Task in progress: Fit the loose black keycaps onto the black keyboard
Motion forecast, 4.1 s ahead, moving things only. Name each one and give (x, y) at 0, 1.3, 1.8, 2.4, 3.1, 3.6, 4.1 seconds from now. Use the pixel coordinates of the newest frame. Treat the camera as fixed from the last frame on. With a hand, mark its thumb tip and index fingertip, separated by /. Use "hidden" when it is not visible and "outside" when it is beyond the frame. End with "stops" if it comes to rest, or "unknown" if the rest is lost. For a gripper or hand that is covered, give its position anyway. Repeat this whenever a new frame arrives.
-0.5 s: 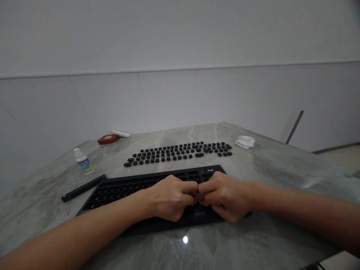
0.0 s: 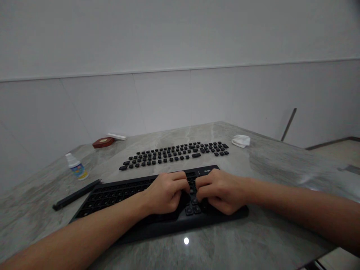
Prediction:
black keyboard: (157, 204) (157, 204) (157, 204) (152, 202) (149, 199) (146, 197) (144, 196)
black keycap: (217, 154) (215, 155) (210, 184) (205, 175) (201, 193) stops
left hand: (177, 191)/(189, 197) (179, 196)/(193, 204) (189, 205)/(197, 202) (203, 229)/(197, 207) (190, 228)/(191, 198) (189, 220)/(193, 192) (193, 221)/(196, 195)
right hand: (211, 195)/(202, 203) (218, 156)/(217, 158) (211, 186)/(210, 185) (207, 176)/(205, 175) (203, 196)/(203, 196) (200, 195)/(199, 195) (201, 194)/(203, 197)

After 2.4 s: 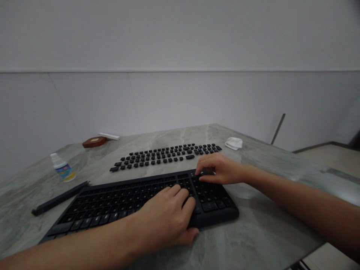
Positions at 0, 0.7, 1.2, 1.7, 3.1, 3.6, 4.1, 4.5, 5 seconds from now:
black keyboard: (143, 205) (139, 203) (137, 200) stops
black keycap: (198, 177) (193, 195) (190, 194) (191, 194) (193, 195) hidden hidden hidden hidden
black keycap: (215, 156) (215, 156) (215, 156) (215, 156) (215, 156) (215, 156) (215, 156) (214, 155) (211, 162)
left hand: (195, 232)/(189, 209) (182, 232)/(184, 200) (182, 223)/(186, 194) (185, 224)/(189, 197) (186, 220)/(193, 201) (185, 217)/(193, 196) (184, 209)/(198, 203) stops
right hand: (201, 178)/(198, 177) (195, 198)/(196, 198) (193, 197)/(192, 197) (194, 197)/(195, 199) (205, 203)/(208, 207) (204, 172)/(196, 176) (220, 151)/(216, 153) (218, 155)/(216, 157) (213, 163)/(212, 163)

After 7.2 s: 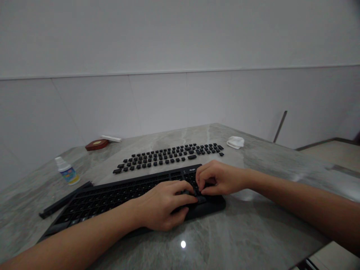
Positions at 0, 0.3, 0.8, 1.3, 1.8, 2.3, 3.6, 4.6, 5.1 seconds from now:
right hand: (203, 194)/(203, 195) (202, 194)/(201, 195) (204, 193)/(202, 199) (204, 193)/(202, 196) (202, 194)/(205, 197) (206, 192)/(206, 198) (216, 195)/(207, 203) (217, 187)/(208, 197) (214, 181)/(206, 192)

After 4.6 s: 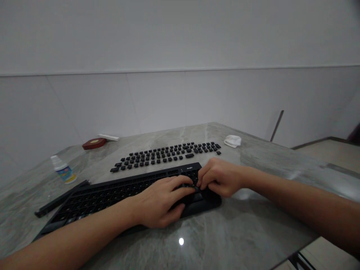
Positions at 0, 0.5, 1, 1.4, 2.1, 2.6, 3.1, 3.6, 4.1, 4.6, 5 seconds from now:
black keycap: (219, 152) (219, 152) (219, 152) (218, 153) (206, 175) (201, 189) stops

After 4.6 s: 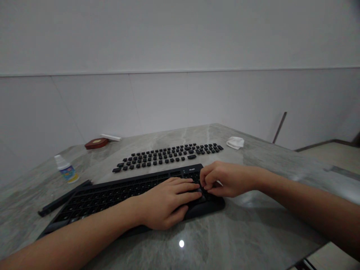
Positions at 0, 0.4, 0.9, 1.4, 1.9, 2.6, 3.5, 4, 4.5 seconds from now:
black keyboard: (138, 198) (138, 198) (138, 198) (138, 198) (138, 198) (138, 198) (138, 198) (144, 200) (153, 201)
left hand: (186, 210)/(203, 198) (186, 210)/(203, 199) (186, 210)/(203, 198) (186, 210)/(203, 198) (186, 210)/(203, 198) (187, 209)/(204, 198) (187, 210)/(201, 195) (121, 180)/(126, 170) (95, 175)/(95, 173)
right hand: (212, 191)/(214, 198) (212, 190)/(213, 197) (212, 190)/(213, 197) (215, 195)/(217, 200) (214, 198)/(219, 202) (216, 200)/(217, 202) (201, 195)/(204, 202) (200, 170)/(195, 162) (197, 169)/(196, 165)

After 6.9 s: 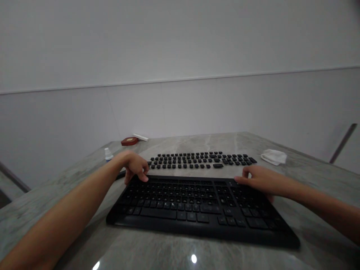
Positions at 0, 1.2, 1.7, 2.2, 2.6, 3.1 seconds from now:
black keyboard: (193, 204) (212, 200) stops
wide black keycap: (145, 167) (145, 167) (147, 167) (146, 167) (146, 169) (141, 192)
left hand: (145, 185)/(143, 179) (144, 163)/(144, 160) (148, 167)/(148, 164) (148, 168)/(149, 165) (143, 170)/(146, 169) (137, 195)/(138, 197)
right hand: (235, 177)/(244, 182) (235, 167)/(240, 172) (232, 168)/(238, 175) (231, 168)/(236, 176) (222, 170)/(228, 178) (155, 194)/(146, 191)

